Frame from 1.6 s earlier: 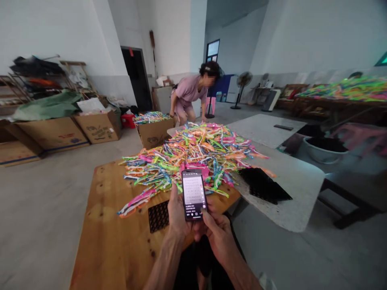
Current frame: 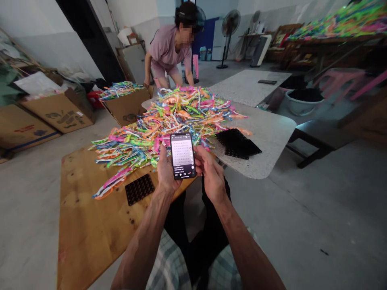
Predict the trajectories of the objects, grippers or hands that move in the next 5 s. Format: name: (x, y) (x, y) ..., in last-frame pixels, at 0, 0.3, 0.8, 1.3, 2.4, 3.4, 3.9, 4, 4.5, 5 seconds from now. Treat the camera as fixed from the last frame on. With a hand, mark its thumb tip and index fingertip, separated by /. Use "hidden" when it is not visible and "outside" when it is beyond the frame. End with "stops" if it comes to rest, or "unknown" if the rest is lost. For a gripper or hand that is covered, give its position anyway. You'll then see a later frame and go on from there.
black smartphone: (183, 155) (181, 157) (182, 157) (190, 159) (195, 164) (195, 164) (196, 163) (197, 163) (196, 161) (196, 156)
left hand: (165, 146)/(191, 146) (163, 146)/(188, 146) (165, 145)/(195, 150) (172, 146)/(203, 152) (180, 150)/(207, 158) (181, 150)/(209, 157) (181, 150)/(206, 154) (181, 150)/(206, 154) (180, 149)/(203, 154) (180, 146)/(206, 149)
right hand: (206, 158)/(197, 148) (203, 155)/(193, 145) (208, 157)/(196, 146) (217, 161)/(204, 149) (220, 166)/(208, 155) (221, 167)/(211, 154) (221, 167)/(212, 154) (221, 167)/(212, 154) (220, 165)/(210, 152) (219, 160)/(210, 148)

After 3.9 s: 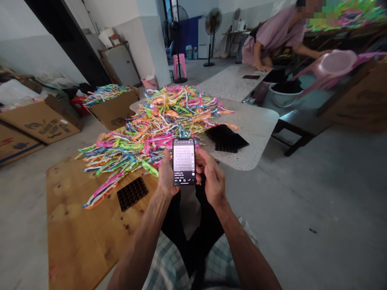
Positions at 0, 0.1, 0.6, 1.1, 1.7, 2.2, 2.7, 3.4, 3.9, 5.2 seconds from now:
black smartphone: (184, 162) (185, 162) (184, 159) (183, 155) (175, 156) (169, 157) stops
left hand: (169, 150)/(193, 152) (169, 150)/(194, 152) (168, 149)/(191, 152) (168, 146)/(192, 147) (161, 147)/(183, 146) (153, 148)/(173, 144) (150, 148)/(172, 146) (150, 149)/(178, 148) stops
right hand: (207, 163)/(198, 151) (207, 163)/(199, 151) (205, 161)/(197, 149) (204, 156)/(196, 146) (195, 156)/(187, 145) (187, 160)/(181, 147) (185, 160)/(179, 147) (189, 161)/(181, 149) stops

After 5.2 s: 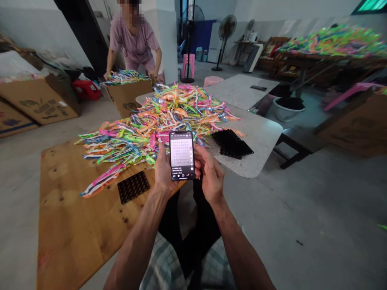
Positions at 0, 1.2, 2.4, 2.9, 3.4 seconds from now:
left hand: (163, 145)/(191, 147) (166, 143)/(195, 149) (155, 146)/(185, 148) (155, 146)/(182, 147) (159, 146)/(186, 149)
right hand: (206, 160)/(197, 147) (209, 160)/(199, 147) (197, 162)/(190, 148) unknown

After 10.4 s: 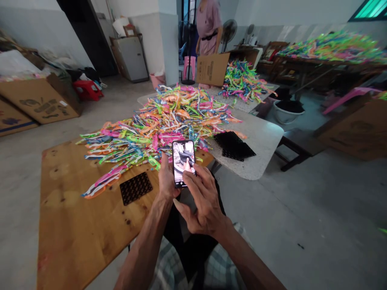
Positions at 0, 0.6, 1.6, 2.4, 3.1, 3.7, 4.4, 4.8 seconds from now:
right hand: (182, 203)/(184, 177) (182, 204)/(185, 179) (183, 191)/(188, 167) (182, 205)/(184, 179) (176, 206)/(180, 180) (174, 204)/(179, 178) (182, 188)/(187, 165) (181, 202)/(185, 177)

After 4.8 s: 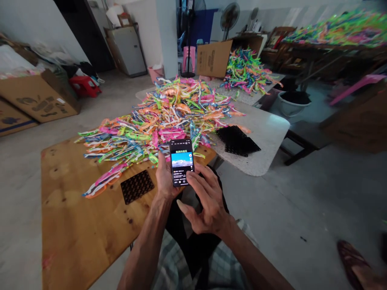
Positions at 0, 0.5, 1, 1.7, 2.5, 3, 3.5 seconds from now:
right hand: (183, 202)/(187, 176) (182, 205)/(185, 178) (183, 205)/(185, 179) (178, 202)/(181, 177) (184, 202)/(186, 179) (178, 207)/(180, 183) (178, 206)/(180, 181)

